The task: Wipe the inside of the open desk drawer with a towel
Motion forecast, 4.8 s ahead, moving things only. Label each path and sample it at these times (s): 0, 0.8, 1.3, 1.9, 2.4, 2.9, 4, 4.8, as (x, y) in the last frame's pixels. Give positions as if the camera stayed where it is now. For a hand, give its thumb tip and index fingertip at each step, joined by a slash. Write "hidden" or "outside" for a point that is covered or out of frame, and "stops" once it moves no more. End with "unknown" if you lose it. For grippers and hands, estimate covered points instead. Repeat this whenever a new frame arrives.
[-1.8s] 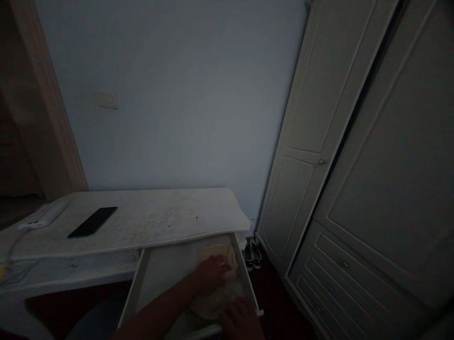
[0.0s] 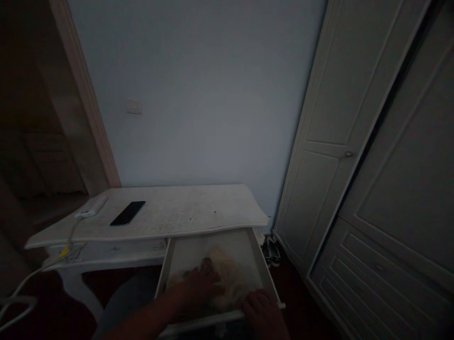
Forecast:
beige towel: (216, 280) (192, 262) (203, 251) (237, 275) (192, 279) (203, 249) (192, 266) (219, 288)
left hand: (208, 306)/(223, 291) (186, 273)/(197, 258) (197, 248)/(208, 232) (241, 298)/(250, 278) (178, 299)/(195, 277) (196, 245)/(206, 233) (189, 258)/(203, 240) (212, 309)/(222, 298)

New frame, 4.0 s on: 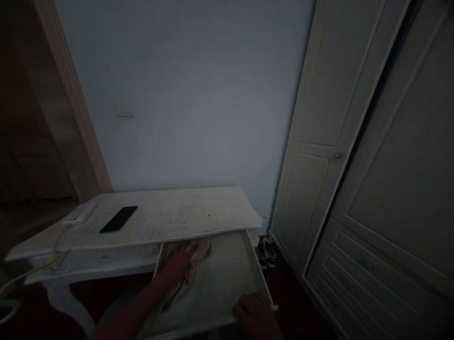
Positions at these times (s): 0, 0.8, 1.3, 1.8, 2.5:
beige towel: (186, 271) (212, 292) (187, 263) (204, 270) (231, 280)
left hand: (182, 263)/(197, 245) (205, 314)/(216, 303) (184, 264)/(188, 254) unknown

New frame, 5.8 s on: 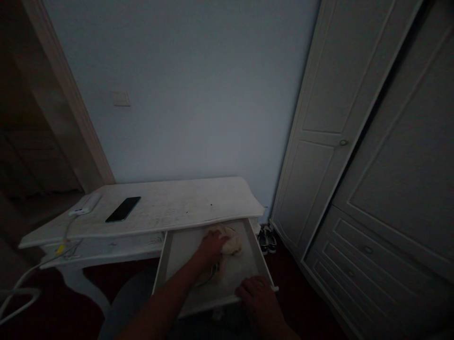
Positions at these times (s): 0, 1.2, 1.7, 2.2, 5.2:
beige towel: (219, 251) (148, 274) (152, 276) (156, 279) (190, 259)
left hand: (219, 257)/(228, 239) (147, 272)/(146, 254) unknown
right hand: (237, 299)/(237, 294) (231, 314)/(233, 296) (215, 317)/(222, 298) (210, 312)/(221, 295) unknown

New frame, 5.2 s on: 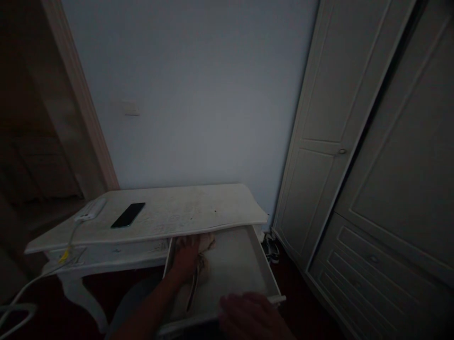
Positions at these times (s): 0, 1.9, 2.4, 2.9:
beige towel: (194, 267) (232, 253) (187, 272) (188, 294)
left hand: (192, 257)/(198, 236) (163, 309)/(165, 284) (162, 307)/(165, 287) (174, 325)/(162, 286)

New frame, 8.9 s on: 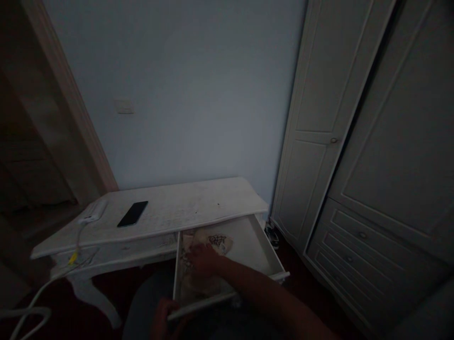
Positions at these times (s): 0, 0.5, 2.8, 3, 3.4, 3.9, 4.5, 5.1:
beige towel: (204, 261) (237, 258) (196, 296) (251, 276) (181, 292) (215, 296) (249, 269) (222, 244)
right hand: (188, 280)/(185, 260) (234, 269)/(229, 254) (206, 301)/(201, 285) (250, 284)/(248, 277) (183, 328)/(174, 302) (237, 309)/(218, 296) (258, 289)/(259, 283) (257, 291)/(259, 282)

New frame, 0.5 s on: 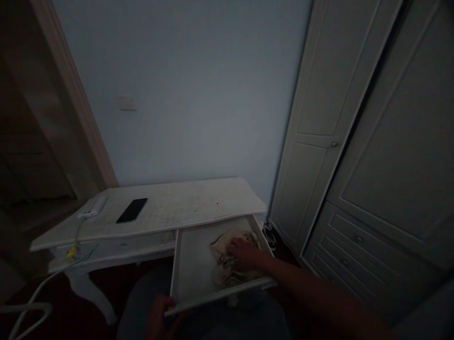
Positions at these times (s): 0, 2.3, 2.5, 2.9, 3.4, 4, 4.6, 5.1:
beige towel: (234, 258) (193, 294) (248, 276) (178, 290) (211, 295) (246, 269) (219, 243) (200, 267)
left hand: (185, 308)/(175, 309) (177, 295)/(168, 286) (179, 305)/(166, 288) (169, 308)/(165, 278) (215, 293)/(218, 267) (252, 271)/(257, 258) (219, 238)/(228, 231) (212, 281)/(212, 259)
right hand: (231, 269)/(226, 253) (203, 299)/(197, 283) (247, 284)/(245, 277) (178, 325)/(170, 299) (233, 308)/(214, 295) (254, 290)/(256, 284) stops

